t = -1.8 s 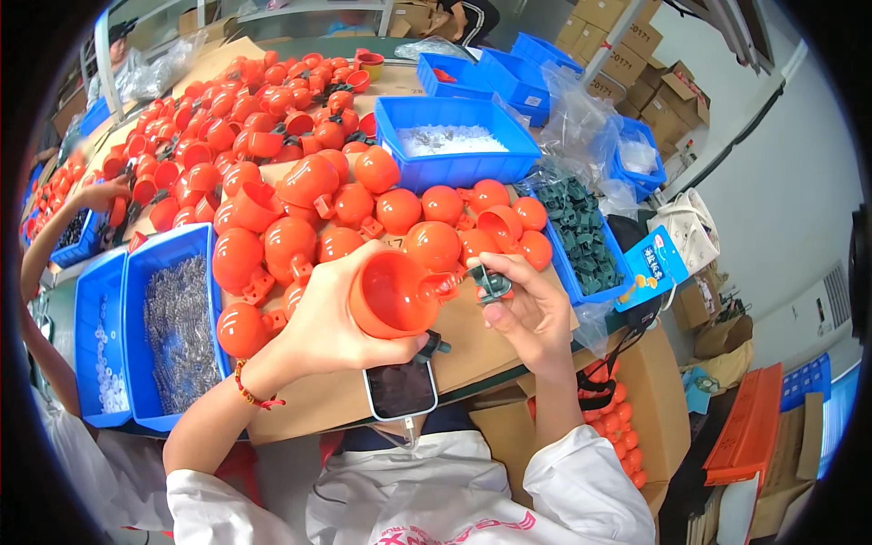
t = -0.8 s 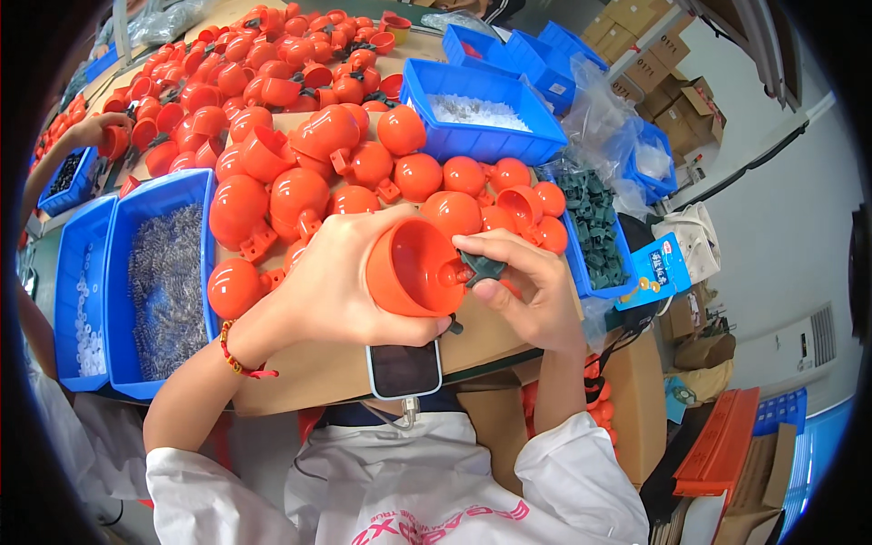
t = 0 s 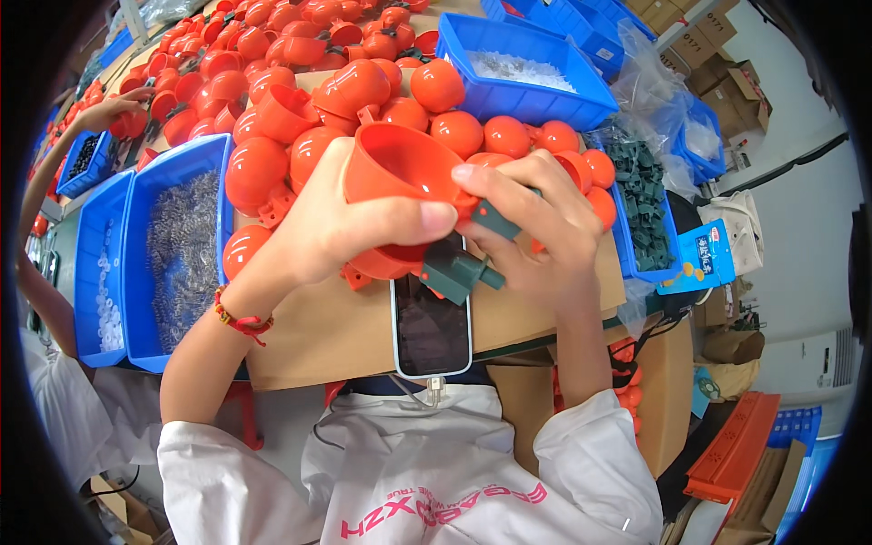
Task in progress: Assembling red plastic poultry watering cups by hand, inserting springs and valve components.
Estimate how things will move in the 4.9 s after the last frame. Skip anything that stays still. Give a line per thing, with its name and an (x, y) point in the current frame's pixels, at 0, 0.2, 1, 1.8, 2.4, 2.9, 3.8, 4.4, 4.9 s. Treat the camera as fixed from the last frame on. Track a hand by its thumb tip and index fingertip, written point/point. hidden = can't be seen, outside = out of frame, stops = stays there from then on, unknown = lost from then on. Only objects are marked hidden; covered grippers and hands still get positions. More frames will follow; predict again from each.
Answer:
red plastic watering cup: (403, 172) (394, 147) hidden hidden hidden hidden hidden hidden hidden
red cup with green valve: (398, 256) (387, 234) hidden hidden hidden hidden hidden hidden hidden
dark green valve connector: (499, 217) (482, 159) hidden hidden hidden hidden hidden hidden hidden
red plastic watering cup: hidden hidden hidden (361, 60) (457, 162) (450, 184) (424, 183) (399, 152) (394, 148)
red plastic watering cup: hidden hidden hidden hidden (389, 141) (428, 133) (406, 177) (394, 205) (381, 191)
left hand: (446, 213)/(442, 192) (438, 178)/(430, 157) outside (359, 101)/(385, 44) (382, 92)/(401, 90) (477, 222)/(417, 89) (448, 238)/(435, 168) (437, 208)/(424, 133) (433, 195)/(418, 111)
right hand: (457, 230)/(460, 178) (458, 182)/(472, 112) (549, 119)/(542, 98) (530, 127)/(523, 109) (475, 161)/(495, 136) (449, 175)/(458, 143) (481, 154)/(476, 126) (420, 229)/(443, 175) (472, 160)/(460, 124)

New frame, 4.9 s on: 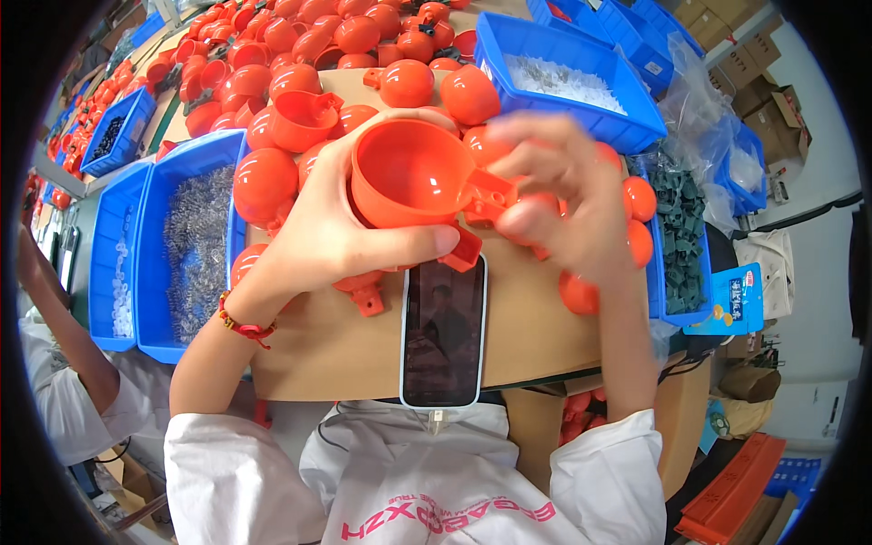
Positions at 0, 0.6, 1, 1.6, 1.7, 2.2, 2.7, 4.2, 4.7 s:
red plastic watering cup: (414, 173) (430, 176) (514, 179) (519, 188) (523, 186) (526, 235) (517, 294) (528, 283) (525, 212)
red plastic watering cup: (395, 222) (399, 228) (471, 227) hidden hidden hidden (468, 289) (470, 289) (472, 237)
left hand: (452, 235)/(447, 129) (474, 236)/(454, 118) (542, 256)/(549, 135) (532, 268)/(552, 144) (532, 267)/(553, 143) (520, 301)/(571, 197) (488, 335)/(556, 266) (513, 353)/(577, 255) (532, 294)/(564, 172)
right hand: (502, 198)/(493, 149) (542, 92)/(542, 88) (555, 56)/(558, 46) (575, 287)/(575, 268) (541, 318)/(535, 296) (587, 330)/(587, 321) (587, 357)/(576, 340) (606, 312)/(604, 267) (536, 310)/(541, 299)

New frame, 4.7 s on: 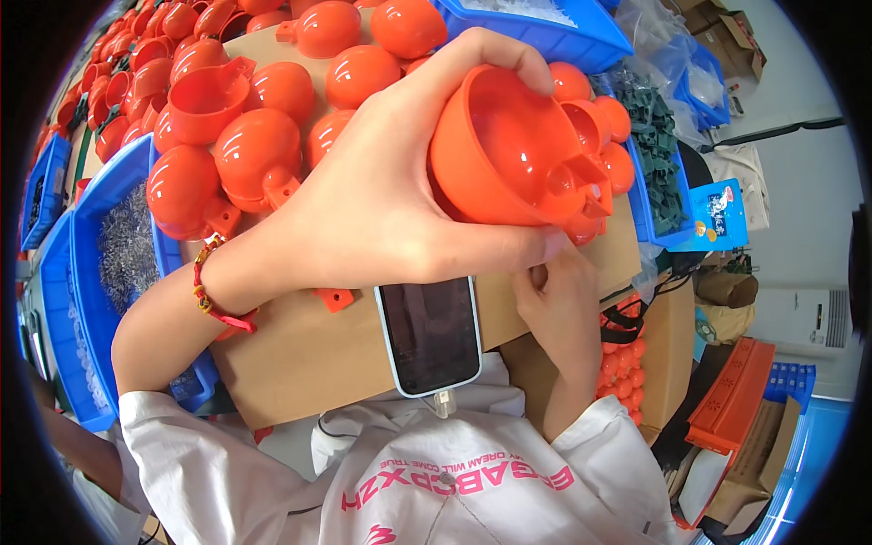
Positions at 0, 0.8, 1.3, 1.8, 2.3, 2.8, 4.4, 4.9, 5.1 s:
red plastic watering cup: (508, 150) (521, 171) (519, 188) (517, 195) (518, 200) (522, 201) (517, 211) (521, 223) (505, 156)
red plastic watering cup: (444, 195) (443, 213) (440, 228) (438, 230) (437, 234) (439, 234) hidden hidden hidden
small white valve pin: hidden hidden (602, 245) (600, 252) (598, 255) (601, 257) (601, 263) (596, 288) (595, 297)
small metal springs: hidden hidden hidden hidden hidden hidden outside (562, 29) (612, 89)
left hand: (534, 252)/(553, 94) (529, 290)/(570, 106) (523, 302)/(571, 123) (517, 311)/(564, 132) (517, 315)/(567, 138) (518, 311)/(566, 141) (533, 310)/(557, 158) (529, 317)/(572, 169) (543, 261)/(551, 110)
right hand: (519, 255)/(521, 242) (559, 292)/(556, 268) (588, 298)/(575, 275) (587, 282)/(576, 261) (558, 292)/(552, 245) (556, 305)/(549, 253) outside outside (633, 109)/(616, 79)

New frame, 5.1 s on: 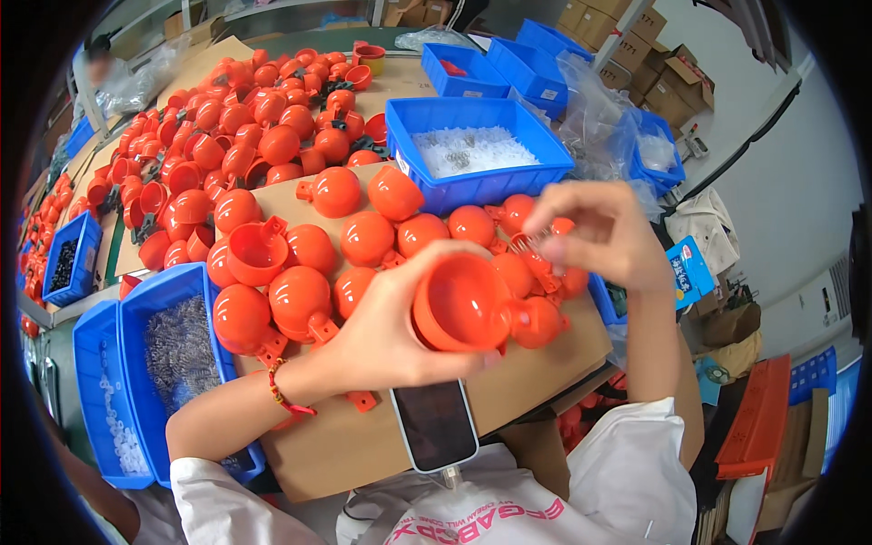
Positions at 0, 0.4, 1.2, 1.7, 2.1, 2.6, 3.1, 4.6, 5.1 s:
red plastic watering cup: (463, 302) (460, 297) (484, 379) (482, 388) (480, 381) (475, 379) (468, 369) (476, 390) (474, 400)
small white valve pin: (533, 378) (534, 390) (534, 413) (529, 418) (530, 419) (528, 422) (528, 423) (521, 424) (519, 438)
small metal springs: (526, 243) (536, 303) (523, 311) (519, 324) (543, 306) (529, 314) (532, 326) (528, 333) (539, 347)
left hand: (494, 362)/(489, 266) (493, 352)/(482, 258) (483, 439)/(520, 351) (479, 442)/(518, 358) (474, 446)/(515, 354) (470, 447)/(514, 356) (453, 463)/(507, 349) (466, 441)/(515, 365) (465, 455)/(517, 379)
right hand: (541, 251)/(527, 235) (548, 308)/(535, 288) (529, 315)/(518, 295) (526, 306)/(544, 313) (547, 311)/(552, 303) (539, 318)/(549, 316) (543, 345)/(553, 344) (527, 344)/(517, 354) (552, 318)/(530, 341)

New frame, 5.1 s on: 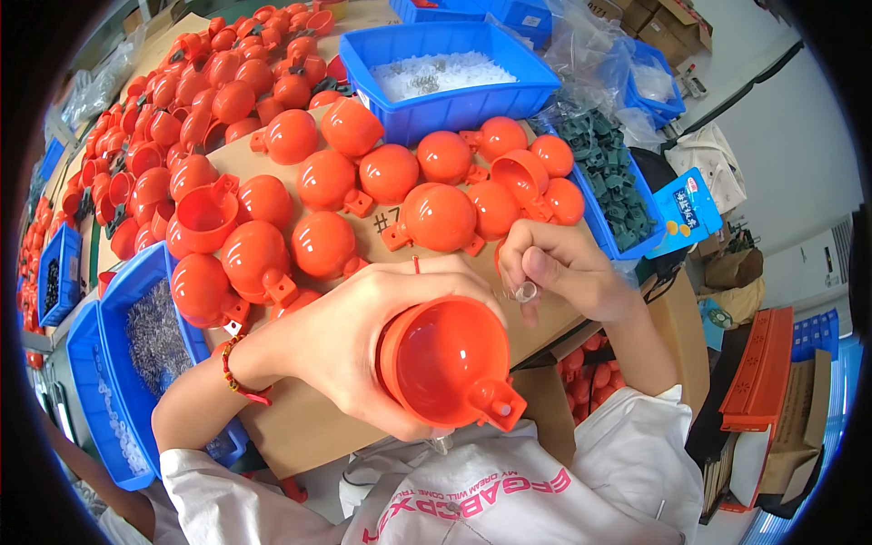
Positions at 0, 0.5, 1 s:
red plastic watering cup: (446, 361) (450, 373) (443, 343)
small metal springs: (525, 292) (519, 304) (538, 305)
left hand: (440, 428)/(497, 334) (439, 434)/(497, 342) (441, 425)/(490, 309)
right hand: (539, 255)/(515, 283) (512, 257)/(497, 267) (546, 313)/(532, 312)

